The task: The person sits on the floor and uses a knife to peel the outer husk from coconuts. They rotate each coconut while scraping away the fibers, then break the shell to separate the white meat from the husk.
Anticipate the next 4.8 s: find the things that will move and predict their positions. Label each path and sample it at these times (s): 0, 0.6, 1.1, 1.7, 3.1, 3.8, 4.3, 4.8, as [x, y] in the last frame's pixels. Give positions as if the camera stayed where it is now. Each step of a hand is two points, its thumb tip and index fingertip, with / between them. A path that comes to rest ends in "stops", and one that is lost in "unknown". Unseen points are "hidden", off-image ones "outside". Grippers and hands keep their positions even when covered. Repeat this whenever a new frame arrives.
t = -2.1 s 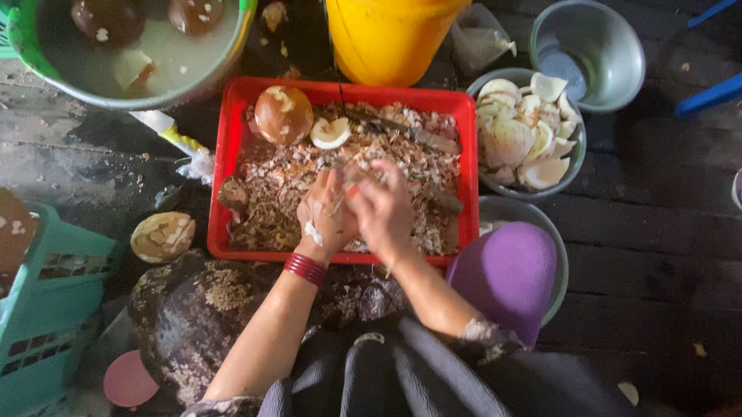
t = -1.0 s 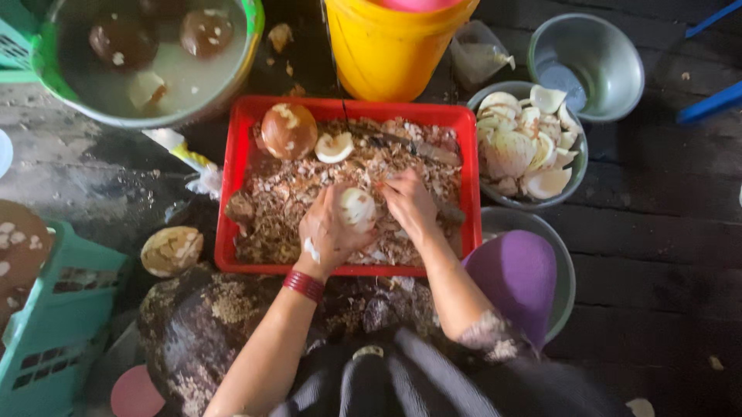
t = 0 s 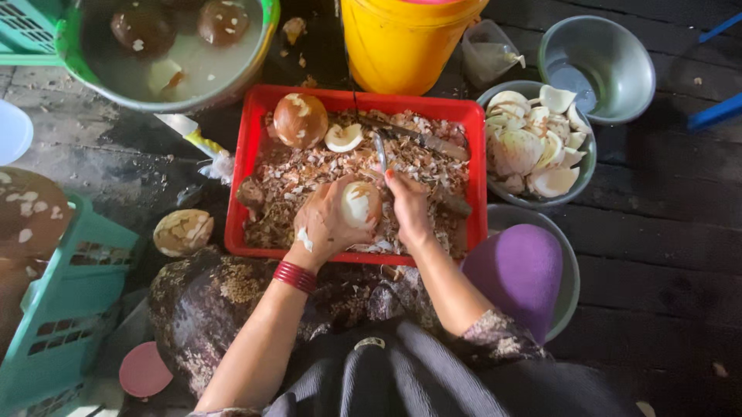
small metal peeler: [381, 155] [333, 215] [371, 165] [376, 171] [370, 164] [335, 201] [369, 183] [370, 175]
left hand: [371, 236]/[350, 177] [370, 219]/[365, 178] [376, 241]/[356, 185] [374, 238]/[361, 185] [369, 235]/[352, 185] [375, 216]/[353, 179] [378, 232]/[354, 184] [369, 239]/[365, 180]
right hand: [384, 182]/[374, 176] [349, 219]/[350, 200] [368, 190]/[360, 195] [376, 196]/[373, 200] [372, 186]/[362, 190] [352, 212]/[357, 199] [368, 190]/[369, 187] [382, 182]/[379, 188]

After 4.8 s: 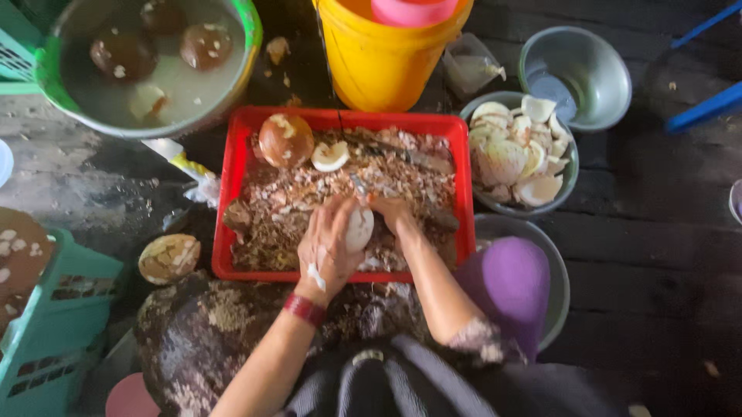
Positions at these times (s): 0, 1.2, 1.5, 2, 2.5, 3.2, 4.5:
small metal peeler: [359, 186] hidden hidden hidden [353, 176] hidden [323, 212]
left hand: [361, 251]/[354, 193] [369, 240]/[346, 197] [360, 247]/[345, 203] [370, 237]/[346, 194] [362, 254]/[343, 204] [353, 230]/[336, 191] [360, 231]/[349, 192]
right hand: [371, 192]/[369, 199] [360, 207]/[356, 202] [357, 217]/[360, 212] [359, 214]/[354, 213] [351, 196]/[341, 198] [351, 234]/[351, 224] [348, 211]/[350, 210]

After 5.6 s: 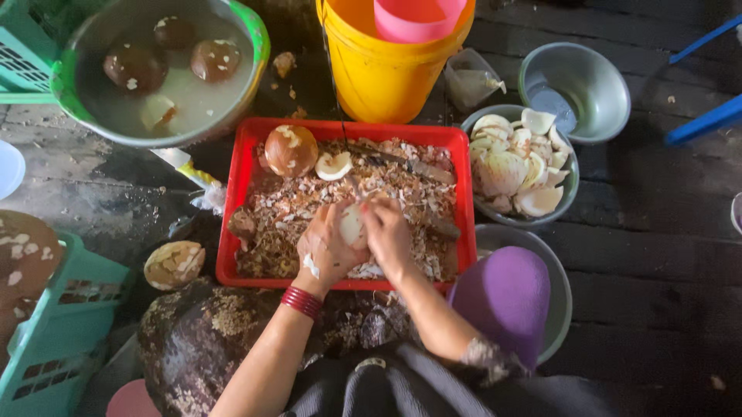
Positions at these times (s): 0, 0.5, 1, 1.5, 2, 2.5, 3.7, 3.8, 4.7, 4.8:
small metal peeler: [357, 191] [372, 182] [335, 200] [363, 192] [352, 192] [359, 191] [365, 193] hidden hidden hidden
left hand: [366, 241]/[348, 202] [367, 258]/[341, 193] [363, 244]/[340, 195] [362, 253]/[333, 194] [358, 249]/[343, 207] [365, 252]/[334, 206] [356, 248]/[336, 201] [356, 236]/[324, 198] [349, 238]/[331, 201] [353, 242]/[338, 203]
right hand: [357, 205]/[357, 204] [380, 201]/[367, 200] [358, 205]/[357, 209] [373, 202]/[362, 201] [359, 208]/[352, 215] [374, 197]/[364, 197] [361, 198]/[364, 204] [355, 212]/[358, 201] [355, 253]/[354, 184] [351, 268]/[349, 189]

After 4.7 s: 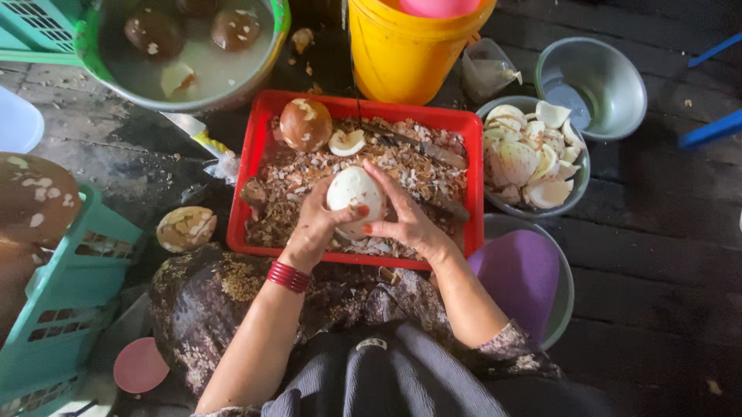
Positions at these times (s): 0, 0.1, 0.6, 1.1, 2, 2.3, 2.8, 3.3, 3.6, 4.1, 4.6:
peeled white coconut: [355, 200] [356, 202] [355, 209] [360, 225] [365, 217] [337, 216] [324, 203] [328, 196] [331, 184] [334, 181] [340, 196]
broad dark-bladed knife: [423, 146] [423, 146] [423, 146] [423, 146] [423, 146] [423, 146] [423, 146] [400, 137] [385, 154] [353, 191] [404, 187]
left hand: [361, 214]/[345, 179] [365, 217]/[352, 181] [367, 218]/[342, 189] [303, 234]/[351, 209] [356, 220]/[341, 191] [326, 214]/[314, 197] [312, 203]/[298, 189] [314, 199]/[306, 187] [310, 185]/[299, 177] [314, 184]/[297, 173] [321, 197]/[303, 174]
right hand: [367, 228]/[369, 162] [362, 243]/[364, 165] [362, 234]/[354, 180] [411, 210]/[381, 191] [376, 199]/[372, 191] [404, 197]/[398, 190] [435, 183]/[433, 169] [425, 160]/[427, 141] [414, 192]/[425, 164] [367, 212]/[371, 208] [390, 186]/[403, 167]

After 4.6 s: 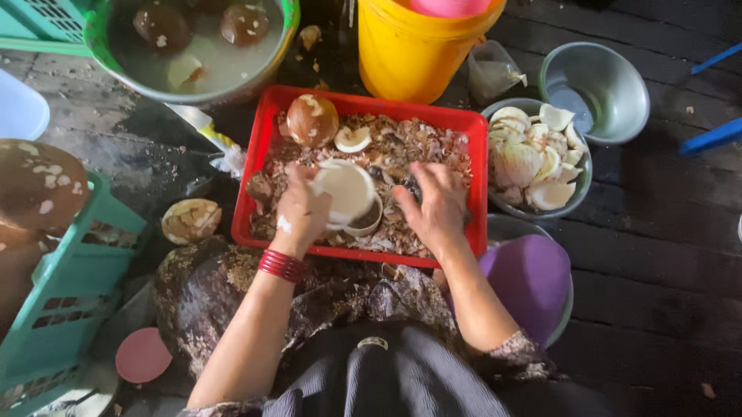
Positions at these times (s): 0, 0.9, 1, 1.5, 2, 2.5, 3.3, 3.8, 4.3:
peeled white coconut: [343, 192] [384, 194] [413, 172] [452, 128] [443, 127] stops
broad dark-bladed knife: [412, 185] [395, 143] [395, 143] [395, 143] [390, 134] [416, 143] stops
brown coconut with white spots: [37, 185] [37, 185] [37, 185] [37, 185] [37, 185] [36, 174] [238, 43] stops
large brown coconut: [16, 257] [16, 257] [16, 257] [16, 257] [16, 257] [16, 257] [16, 257] outside [159, 76]
left hand: [324, 194]/[305, 170] [373, 202]/[368, 172] [388, 197]/[369, 162] [308, 205]/[294, 181] [303, 211]/[288, 185] [107, 173]/outside [176, 143]/[119, 104] [46, 239]/outside [169, 65]/[109, 61]
right hand: [394, 184]/[408, 164] [391, 210]/[387, 186] [420, 183]/[417, 165] [437, 164]/[456, 125] [420, 166]/[418, 132] [404, 203]/[406, 174] [397, 193]/[389, 181] [393, 199]/[387, 187] [400, 195]/[392, 184]

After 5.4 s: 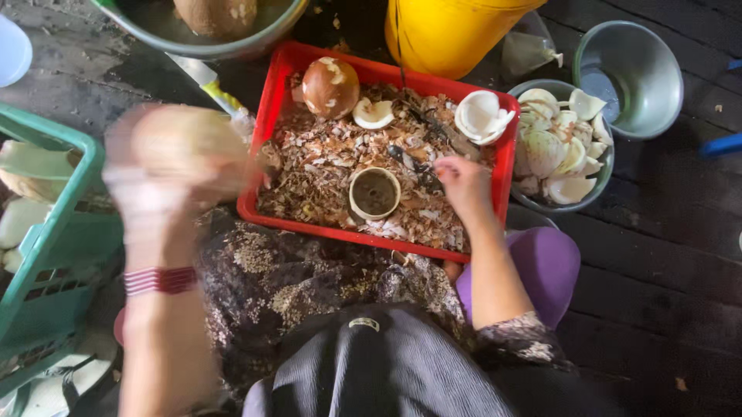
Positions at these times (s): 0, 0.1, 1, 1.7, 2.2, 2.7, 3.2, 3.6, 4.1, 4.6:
broad dark-bladed knife: [446, 131] [446, 131] [436, 121] [425, 155] [416, 172] [378, 191] [432, 228] [385, 185] [430, 234] [378, 188]
tan coconut with white patches: [185, 148] [317, 170] [377, 193] [372, 195] [377, 191] [381, 191] [384, 196] [383, 192] stops
left hand: [205, 150]/[174, 109] [325, 165]/[309, 131] [384, 235]/[357, 154] [379, 224]/[350, 157] [390, 222]/[358, 152] [388, 223]/[367, 157] [392, 222]/[369, 162] [388, 221]/[367, 156] [390, 217]/[365, 152] [389, 222]/[370, 156]
right hand: [442, 171]/[436, 162] [434, 181]/[428, 174] [436, 139]/[449, 121] [424, 187]/[429, 163] [418, 189]/[417, 164] [381, 207]/[407, 161] [420, 174]/[407, 164] [389, 205]/[407, 163] [408, 183]/[401, 161] [380, 200]/[405, 159]

